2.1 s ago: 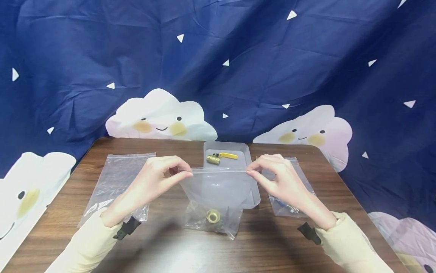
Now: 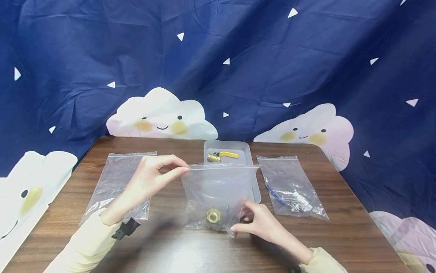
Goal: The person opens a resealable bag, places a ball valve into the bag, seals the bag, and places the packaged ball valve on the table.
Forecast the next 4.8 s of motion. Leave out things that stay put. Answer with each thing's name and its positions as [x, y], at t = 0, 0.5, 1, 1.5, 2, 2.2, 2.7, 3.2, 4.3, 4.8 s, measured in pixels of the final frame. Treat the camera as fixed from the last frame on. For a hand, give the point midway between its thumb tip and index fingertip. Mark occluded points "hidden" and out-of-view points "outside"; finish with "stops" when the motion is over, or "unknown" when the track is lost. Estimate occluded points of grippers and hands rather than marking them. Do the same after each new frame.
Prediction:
clear resealable bag containing a brass valve: [217, 198] [216, 199] [212, 198] [204, 205] [192, 208] [188, 208] [177, 205] [174, 206] [171, 189] [175, 188]
left hand: [193, 170] [192, 170] [189, 168] [182, 164] [166, 165] [163, 167] [154, 164] [155, 164] [163, 153] [166, 151]
right hand: [239, 221] [227, 219] [228, 220] [227, 224] [216, 222] [213, 223] [205, 223] [205, 227] [202, 224] [205, 220]

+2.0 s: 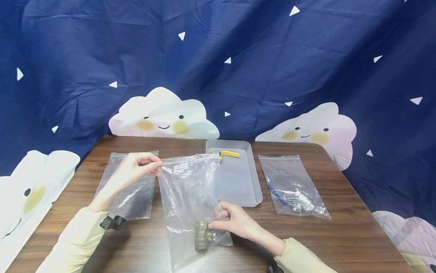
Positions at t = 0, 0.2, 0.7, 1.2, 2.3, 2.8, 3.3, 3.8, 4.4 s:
clear resealable bag containing a brass valve: [193, 207] [189, 207] [179, 204] [175, 205] [173, 188] [176, 187] [177, 184] [178, 180] [178, 180]
left hand: [168, 165] [164, 166] [156, 163] [157, 163] [164, 152] [167, 151] [169, 150] [162, 149] [139, 154]
right hand: [217, 222] [215, 222] [206, 223] [207, 226] [204, 223] [206, 219] [207, 215] [204, 222] [178, 217]

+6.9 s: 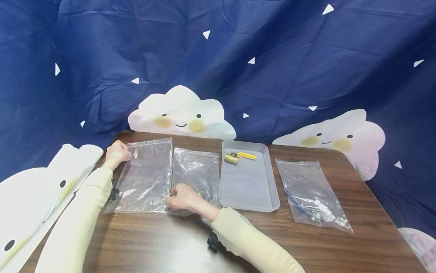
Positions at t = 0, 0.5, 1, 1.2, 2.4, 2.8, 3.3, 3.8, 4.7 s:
empty clear resealable bag: [144, 176] [141, 171] [151, 169] [155, 171] [206, 191] [218, 200] [232, 211] [232, 219] [231, 224]
left hand: [132, 150] [130, 143] [141, 135] [144, 136] [185, 147] [197, 158] [214, 172] [220, 182] [226, 187]
right hand: [173, 198] [167, 195] [171, 199] [176, 203] [238, 230] [251, 232] [263, 230] [271, 213] [262, 194]

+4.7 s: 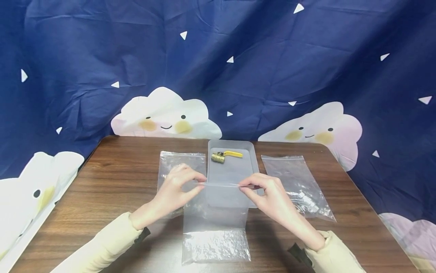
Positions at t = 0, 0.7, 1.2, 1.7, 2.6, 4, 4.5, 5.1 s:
empty clear resealable bag: [216, 221] [219, 224] [219, 224] [218, 226] [218, 227] [219, 231] stops
left hand: [210, 184] [215, 186] [217, 181] [232, 189] [231, 195] [227, 190] [226, 186] [227, 191]
right hand: [245, 188] [238, 194] [241, 193] [237, 192] [236, 195] [234, 190] [240, 188] [234, 187]

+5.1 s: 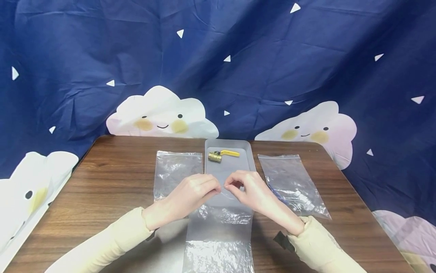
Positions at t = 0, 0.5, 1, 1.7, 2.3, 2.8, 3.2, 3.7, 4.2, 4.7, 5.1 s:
empty clear resealable bag: [219, 231] [220, 231] [221, 229] [224, 227] [226, 224] [222, 222] [216, 223] [216, 218] [221, 219] stops
left hand: [224, 190] [219, 187] [220, 188] [218, 188] [212, 189] [219, 185] [214, 185] [216, 182] [214, 186] [214, 189] [216, 191]
right hand: [231, 187] [230, 188] [230, 185] [227, 182] [230, 179] [225, 182] [234, 190] [238, 190] [237, 191] [237, 158] [233, 150]

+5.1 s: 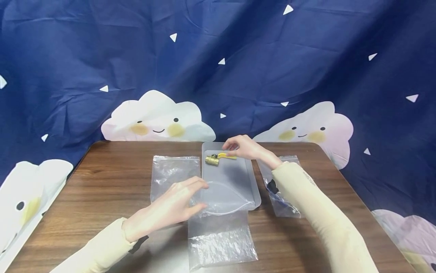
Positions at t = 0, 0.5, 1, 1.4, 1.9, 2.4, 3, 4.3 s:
brass ball valve with yellow handle: [217, 159] [217, 159] [217, 157] [216, 158] [216, 160] [219, 161] [219, 158] [216, 174]
right hand: [230, 153] [226, 152] [225, 156] [226, 158] [226, 162] [229, 163] [231, 160] [230, 180]

